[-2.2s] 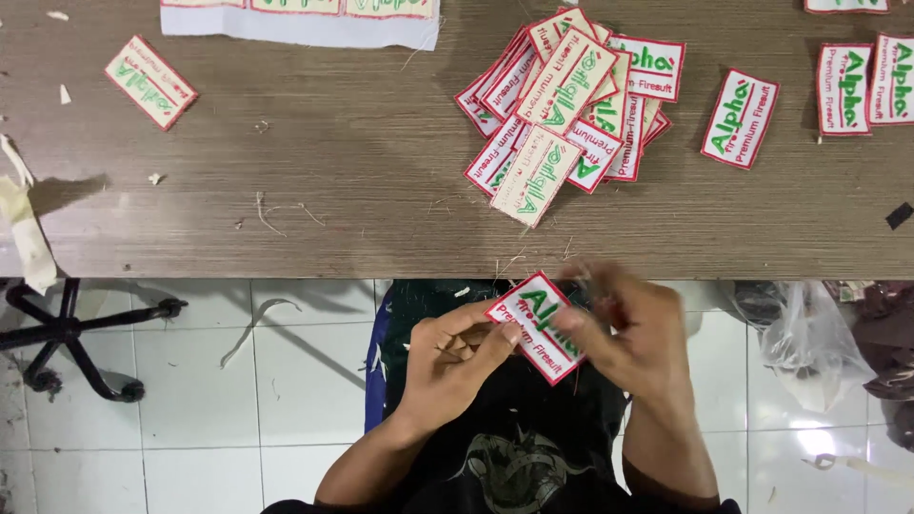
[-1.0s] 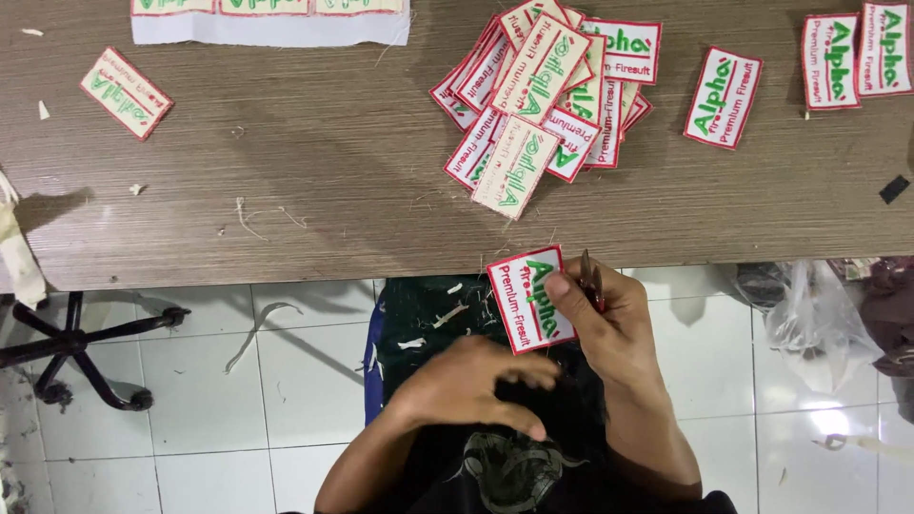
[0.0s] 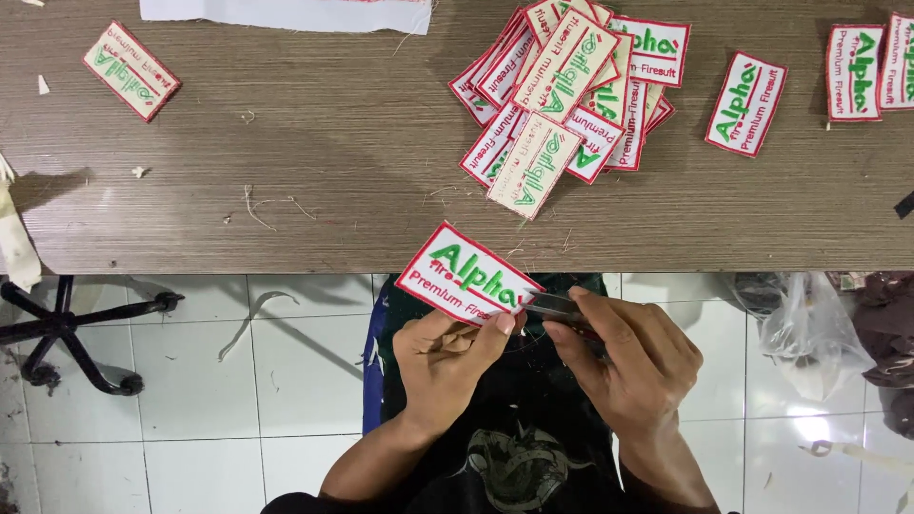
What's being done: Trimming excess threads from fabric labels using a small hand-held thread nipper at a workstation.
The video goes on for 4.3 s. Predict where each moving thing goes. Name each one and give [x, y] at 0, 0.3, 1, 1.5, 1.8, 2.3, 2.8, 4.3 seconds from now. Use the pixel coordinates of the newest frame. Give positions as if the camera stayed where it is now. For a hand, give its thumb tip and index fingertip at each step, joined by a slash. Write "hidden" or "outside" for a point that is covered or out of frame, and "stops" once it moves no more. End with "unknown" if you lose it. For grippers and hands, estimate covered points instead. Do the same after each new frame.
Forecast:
red-bordered Alpha fabric label: [468, 281] [469, 292] [462, 307] [463, 321] [463, 321] [462, 313] [459, 305] [463, 297]
left hand: [507, 320]/[504, 316] [509, 321]/[504, 326] [509, 324]/[506, 329] [507, 324]/[501, 332] [510, 326]/[505, 318] [507, 327]/[501, 336] [507, 328]/[500, 337] [508, 329]/[496, 324]
right hand: [554, 320]/[582, 295] [553, 320]/[578, 296] [550, 329]/[580, 301] [552, 329]/[583, 304] [550, 328]/[581, 304] [547, 329]/[579, 305] [543, 334]/[569, 305] [558, 340]/[579, 306]

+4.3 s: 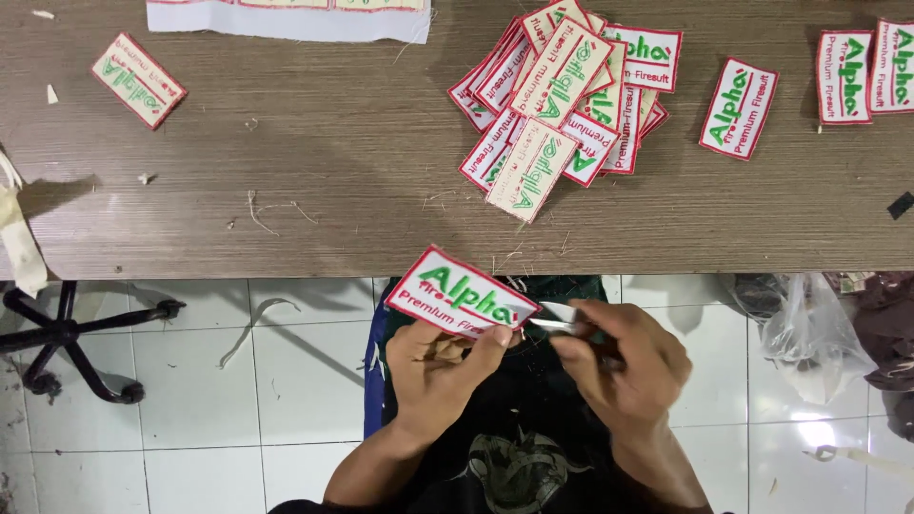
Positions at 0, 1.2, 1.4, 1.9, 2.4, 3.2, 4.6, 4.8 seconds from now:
red-bordered Alpha fabric label: [461, 297] [465, 280] [472, 283] [480, 278] [482, 275] [538, 315] [544, 288] [548, 297]
small thread nipper: [568, 320] [555, 315] [548, 318] [550, 322] [551, 323] [674, 240] [567, 314] [562, 316]
left hand: [506, 328]/[494, 323] [499, 317]/[504, 306] [504, 316]/[506, 319] [507, 322]/[501, 309] [506, 321]/[497, 297] [540, 354]/[539, 335] [511, 317]/[519, 292] [514, 317]/[525, 302]
right hand: [555, 338]/[576, 305] [542, 324]/[573, 310] [539, 332]/[568, 317] [541, 335]/[563, 315] [548, 334]/[565, 312] [633, 243]/[612, 250] [553, 324]/[589, 308] [547, 329]/[582, 309]

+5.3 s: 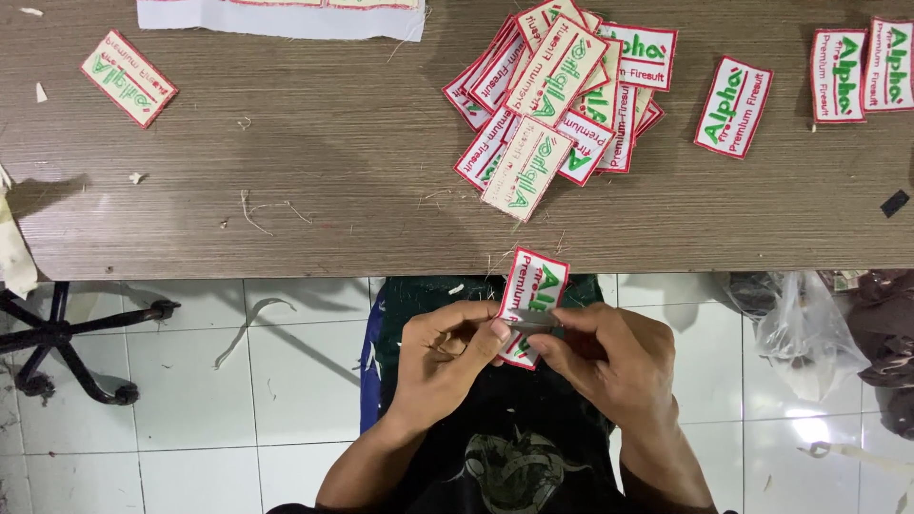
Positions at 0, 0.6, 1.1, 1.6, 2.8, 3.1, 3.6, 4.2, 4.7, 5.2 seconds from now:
small thread nipper: [541, 323] [595, 314] [594, 320] [568, 309] [571, 313] [566, 315] [563, 317] [569, 321] [565, 323] [547, 313]
left hand: [504, 327]/[513, 314] [506, 328]/[513, 311] [515, 312]/[518, 289] [502, 307]/[509, 290] [512, 313]/[505, 280] [511, 313]/[503, 279] [510, 310]/[503, 275] [505, 311]/[494, 280] [509, 314]/[495, 290] [502, 308]/[473, 291]
right hand: [539, 340]/[565, 315] [559, 314]/[554, 301] [541, 304]/[548, 326] [565, 321]/[586, 294] [558, 316]/[590, 305] [552, 320]/[581, 304] [550, 324]/[574, 308] [555, 325]/[588, 313] [548, 327]/[578, 313] [547, 331]/[570, 307]

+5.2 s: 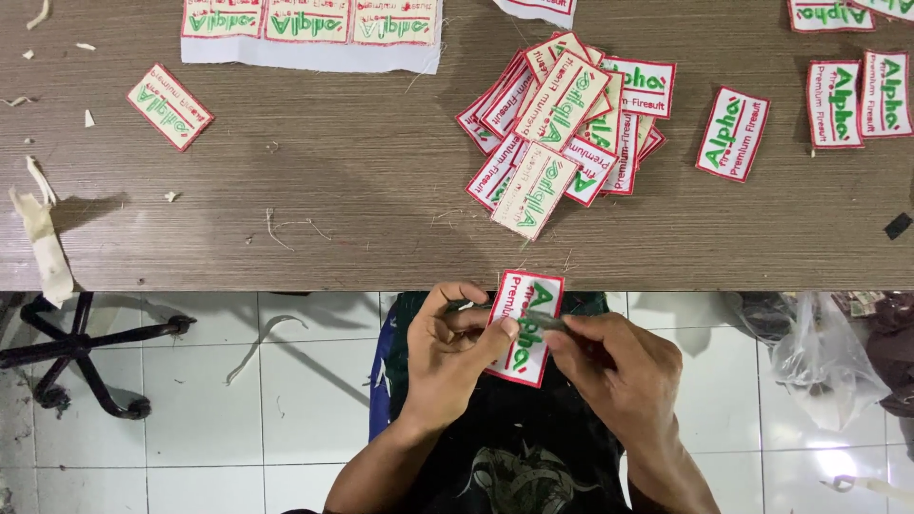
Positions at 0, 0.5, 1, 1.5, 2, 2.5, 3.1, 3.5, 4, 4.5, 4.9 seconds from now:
red-bordered Alpha fabric label: [523, 328] [527, 332] [506, 310] [504, 301] [476, 297] [470, 308] [492, 324] [501, 309] [506, 303] [515, 301] [520, 317]
small thread nipper: [553, 326] [589, 299] [623, 288] [609, 337] [573, 343] [554, 344] [592, 342] [580, 336] [546, 329] [533, 308] [520, 323]
left hand: [509, 320]/[481, 304] [522, 331]/[504, 311] [492, 335]/[516, 343] [499, 319]/[516, 328] [487, 313]/[494, 323] [473, 332]/[495, 341] [489, 349]/[508, 360] [450, 328]/[443, 308] [475, 317]/[396, 270] [485, 325]/[425, 273] [487, 326]/[430, 265]
right hand: [553, 343]/[575, 320] [549, 295]/[551, 310] [596, 313]/[582, 312] [568, 319]/[565, 331] [560, 348]/[576, 336] [542, 346]/[557, 338] [547, 325]/[548, 335] [533, 340]/[552, 358] [533, 337]/[562, 316] [529, 318]/[550, 309] [510, 334]/[532, 315]

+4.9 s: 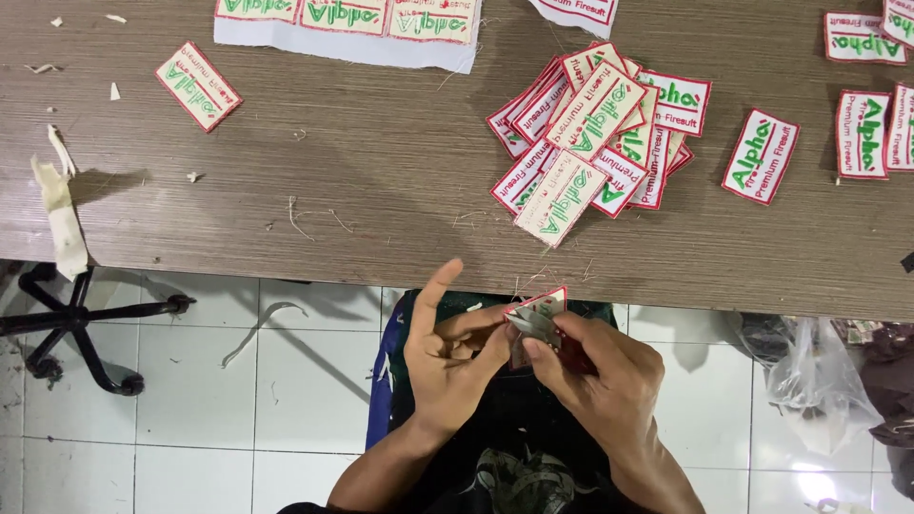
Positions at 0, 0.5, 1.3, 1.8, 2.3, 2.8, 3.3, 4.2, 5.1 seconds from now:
red-bordered Alpha fabric label: [536, 323] [538, 351] [808, 125] stops
red-bordered Alpha fabric label: [560, 198] [560, 198] [560, 198] [560, 198] [551, 211] [537, 293] [538, 330] [527, 327] [524, 353]
small thread nipper: [543, 330] [575, 346] [829, 220] [737, 211] [624, 233] [613, 311] [627, 297] [616, 309] [594, 337]
left hand: [510, 330]/[456, 265] [526, 344]/[486, 269] [554, 336]/[560, 317] [548, 334]/[549, 300] [536, 332]/[534, 295] [502, 321]/[517, 307] [531, 325]/[532, 314] [526, 328]/[526, 314] [539, 330]/[542, 327]
right hand: [533, 340]/[556, 323] [561, 332]/[569, 317] [807, 210]/[791, 196] [728, 199]/[750, 173] [594, 219]/[594, 212] [565, 328]/[597, 273] [568, 295]/[562, 281] [573, 300]/[574, 315] [583, 325]/[589, 347]

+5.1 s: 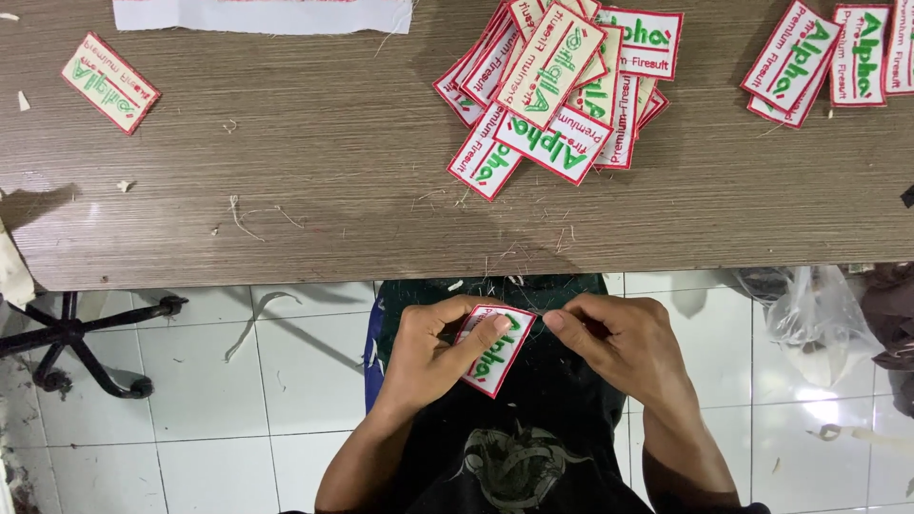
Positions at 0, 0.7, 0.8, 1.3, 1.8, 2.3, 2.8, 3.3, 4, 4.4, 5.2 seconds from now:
red-bordered Alpha fabric label: [493, 347] [490, 352] [490, 351] [490, 352] [498, 325] [503, 337] [508, 342] [510, 344] [510, 348] [502, 327] [489, 321]
small thread nipper: [567, 320] [551, 317] [551, 317] [539, 304] [541, 299] [523, 313] [522, 313] [519, 312] [519, 307] [587, 317] [582, 317]
left hand: [505, 322]/[508, 318] [506, 327]/[508, 320] [506, 328]/[508, 321] [506, 328]/[507, 326] [484, 310]/[462, 291] [487, 315]/[448, 294] [495, 320]/[454, 296] [496, 323]/[454, 297] [496, 324]/[455, 296] [477, 306]/[426, 291] [530, 339]/[516, 309]
right hand: [554, 310]/[564, 330] [546, 309]/[559, 330] [543, 309]/[557, 332] [542, 302]/[551, 329] [558, 304]/[537, 311] [538, 322]/[524, 328] [533, 322]/[519, 331] [531, 318]/[520, 337] [532, 313]/[522, 331] [555, 306]/[552, 318] [549, 302]/[534, 308]

